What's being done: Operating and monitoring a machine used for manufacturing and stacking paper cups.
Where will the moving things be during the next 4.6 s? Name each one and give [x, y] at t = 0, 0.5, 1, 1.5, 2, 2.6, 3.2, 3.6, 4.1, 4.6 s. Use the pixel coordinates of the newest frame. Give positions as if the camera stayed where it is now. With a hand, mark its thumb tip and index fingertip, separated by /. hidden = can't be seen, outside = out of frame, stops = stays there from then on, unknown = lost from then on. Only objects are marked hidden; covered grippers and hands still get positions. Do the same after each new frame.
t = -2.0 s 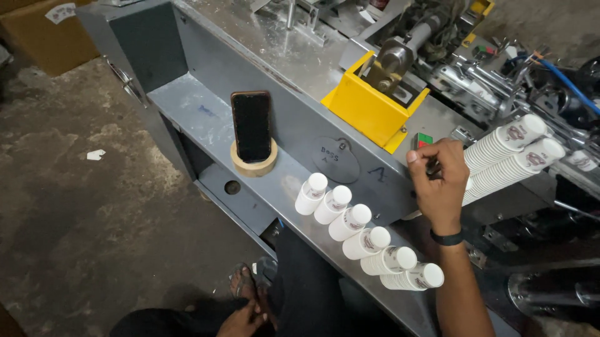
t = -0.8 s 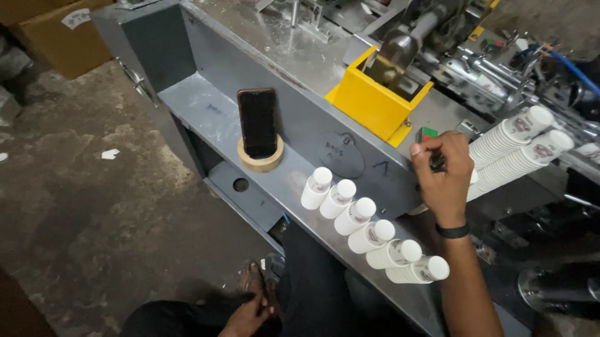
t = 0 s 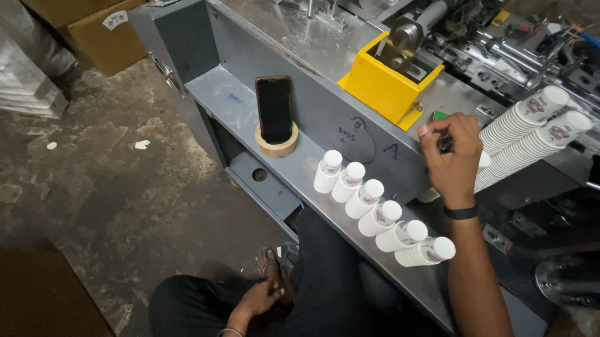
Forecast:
right hand: [420, 127]/[431, 135] [422, 126]/[432, 135] [428, 129]/[437, 136] [432, 127]/[443, 138] [427, 127]/[439, 140] [428, 128]/[439, 137] [437, 130]/[441, 129] [437, 127]/[442, 126] [437, 131]/[441, 131] [438, 130]/[442, 132]

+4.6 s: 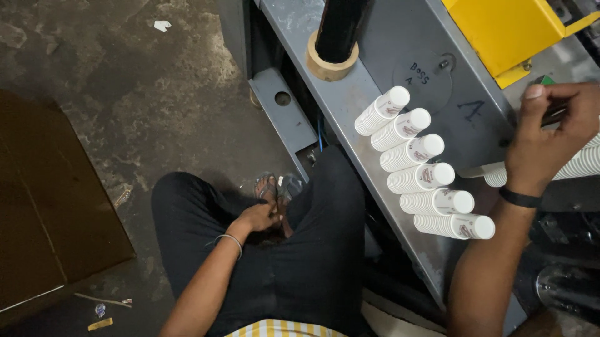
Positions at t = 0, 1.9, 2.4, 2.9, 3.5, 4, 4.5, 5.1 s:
right hand: [535, 105]/[538, 108] [527, 107]/[533, 118] [526, 109]/[532, 117] [530, 110]/[536, 118] [541, 105]/[547, 115] stops

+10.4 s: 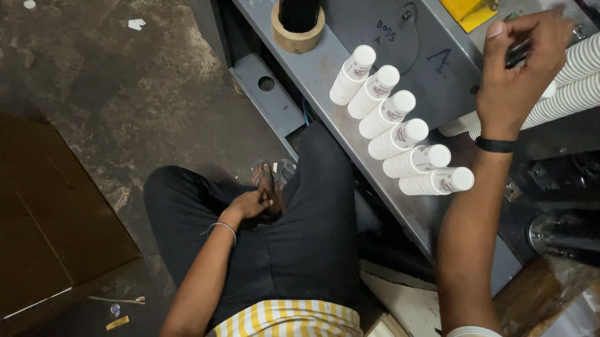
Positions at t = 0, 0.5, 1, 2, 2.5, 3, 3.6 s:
right hand: [495, 42]/[503, 41] [496, 41]/[506, 40] [500, 42]/[506, 42] [502, 44]/[503, 38] [516, 46]/[503, 42] [505, 43]/[501, 40] [501, 47]/[500, 40]

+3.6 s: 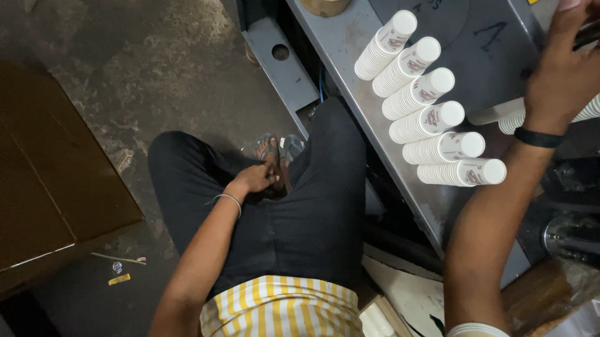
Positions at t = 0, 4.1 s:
right hand: [564, 24]/[563, 16] [592, 28]/outside

